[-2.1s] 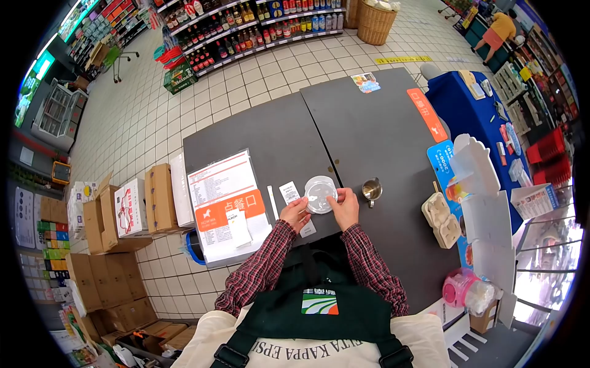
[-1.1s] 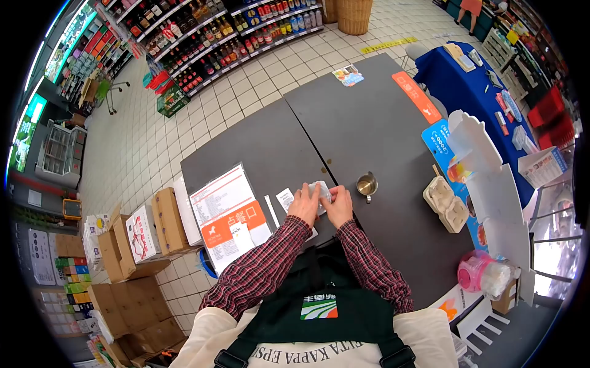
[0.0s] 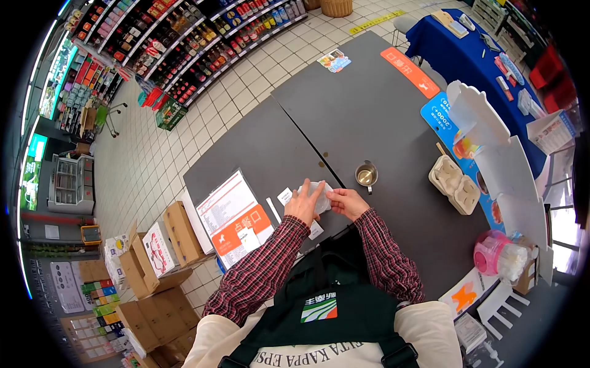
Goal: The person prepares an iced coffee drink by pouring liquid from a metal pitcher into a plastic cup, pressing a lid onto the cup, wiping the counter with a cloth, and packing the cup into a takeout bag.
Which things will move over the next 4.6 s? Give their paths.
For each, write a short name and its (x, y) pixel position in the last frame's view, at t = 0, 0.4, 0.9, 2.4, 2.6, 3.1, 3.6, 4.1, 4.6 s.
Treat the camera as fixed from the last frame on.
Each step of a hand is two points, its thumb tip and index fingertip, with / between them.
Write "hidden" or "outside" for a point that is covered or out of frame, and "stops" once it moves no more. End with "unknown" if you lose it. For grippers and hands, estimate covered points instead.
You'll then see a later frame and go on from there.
small metal pitcher: (367, 175) (367, 175) (367, 175) (368, 174) (362, 185) (332, 212) (207, 320) outside outside
left hand: (315, 218)/(323, 182) (315, 219)/(324, 182) (315, 219)/(324, 182) (331, 199)/(329, 187) (332, 199)/(329, 186) (312, 223)/(290, 205) (275, 319)/(272, 317) (281, 341)/(285, 341) (335, 331)/(341, 328)
right hand: (328, 193)/(327, 195) (327, 193)/(325, 196) (326, 199)/(325, 201) (373, 188)/(367, 198) (371, 198)/(367, 210) (347, 232)/(349, 241) (216, 325)/(223, 326) outside outside

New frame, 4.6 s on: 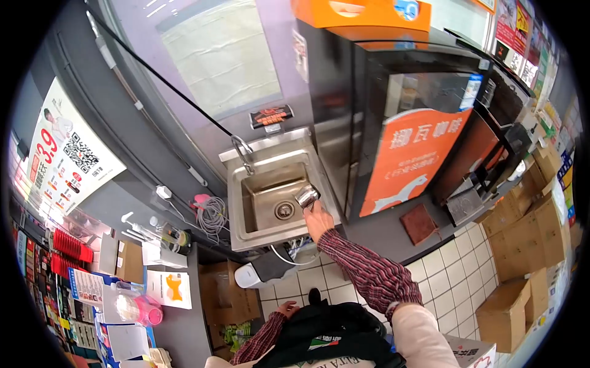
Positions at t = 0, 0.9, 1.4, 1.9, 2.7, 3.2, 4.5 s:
small metal pitcher: (307, 196) (467, 223) (470, 200) stops
left hand: (299, 309)/(296, 304) (318, 301)/(315, 301) (332, 315)/(328, 314) unknown
right hand: (306, 215)/(308, 214) (462, 240)/(452, 246) (471, 223)/(470, 218) unknown

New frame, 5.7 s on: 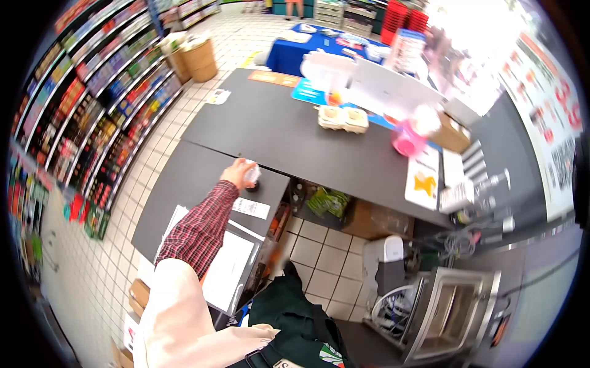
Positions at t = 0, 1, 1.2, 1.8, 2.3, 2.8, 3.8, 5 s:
clear plastic coffee cup with lid: hidden (251, 182) (251, 182) (251, 180) (251, 180) (250, 178) (240, 167) (237, 168)
brown cleaning cloth: hidden (225, 136) (223, 137) (229, 151) (200, 156) (244, 148) (259, 140) (363, 366)

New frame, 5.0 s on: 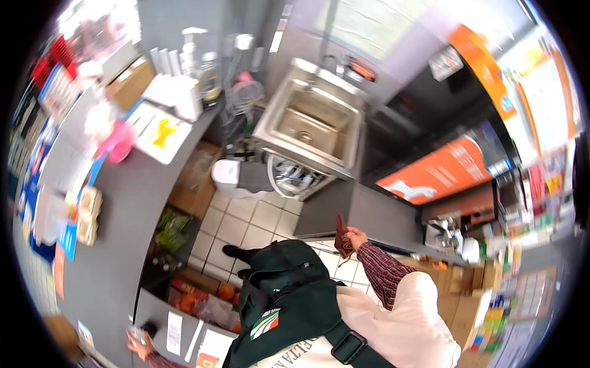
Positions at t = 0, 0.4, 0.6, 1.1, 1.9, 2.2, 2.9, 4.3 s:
brown cleaning cloth: (343, 239) (396, 220) (391, 227) hidden hidden hidden hidden hidden
left hand: (143, 334)/(123, 327) (140, 337)/(121, 330) (149, 335)/(127, 330) (159, 340)/(129, 328) (162, 341)/(131, 327) (161, 343)/(131, 329) (175, 317)/(153, 326) (174, 287)/(163, 284)
right hand: (345, 233)/(343, 228) (378, 223)/(388, 223) (311, 234)/(311, 228) (251, 217)/(246, 212) (190, 221)/(189, 218) (135, 225)/(134, 225) (111, 222)/(111, 216) (178, 152)/(180, 144)

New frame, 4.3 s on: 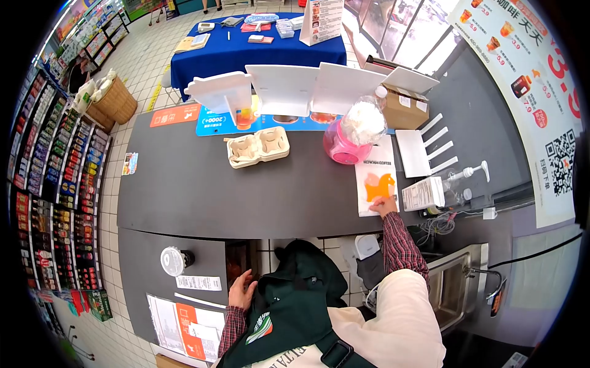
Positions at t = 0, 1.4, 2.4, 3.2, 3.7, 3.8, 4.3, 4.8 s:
white takeout bag with orange logo: (377, 182) (261, 254) (219, 257) (248, 267) (247, 268) (243, 266) (241, 264) (232, 267)
left hand: (253, 283)/(248, 270) (265, 265)/(254, 247) (191, 275)/(169, 267) (241, 270)/(242, 269) (245, 269)/(237, 266) (244, 267)/(235, 264) (230, 263)/(236, 260) (212, 267)/(219, 257)
right hand: (370, 209)/(378, 206) (247, 240)/(241, 238) (259, 230)/(251, 231) (242, 273)/(256, 265) (257, 251)/(258, 248) (256, 251)/(253, 248) (248, 267)/(236, 252) (252, 262)/(245, 256)

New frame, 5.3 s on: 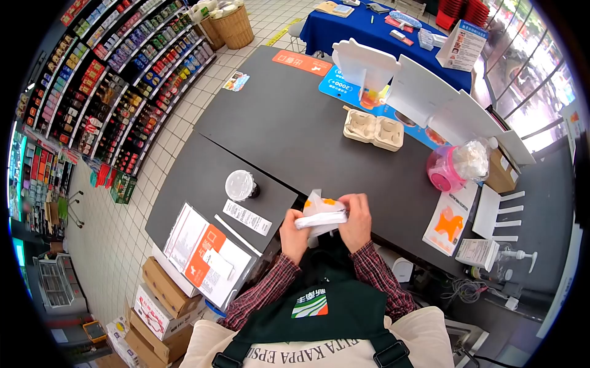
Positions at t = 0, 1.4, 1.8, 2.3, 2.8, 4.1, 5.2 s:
clear plastic coffee cup with lid: (242, 186) (242, 186) (242, 186) (242, 186) (242, 186) (347, 189) (354, 188)
white takeout bag with orange logo: (321, 214) (326, 214) (327, 213) (332, 209) (277, 233) (346, 183) (353, 196)
left hand: (312, 221)/(304, 219) (312, 214)/(307, 206) (308, 216)/(310, 213) (328, 224)/(324, 208) (266, 243)/(261, 231) (351, 205)/(343, 182) (346, 195)/(348, 189)
right hand: (341, 210)/(343, 201) (339, 211)/(333, 208) (347, 198)/(337, 200) (324, 220)/(328, 218) (271, 211)/(265, 194) (346, 203)/(348, 167) (350, 201)/(357, 171)

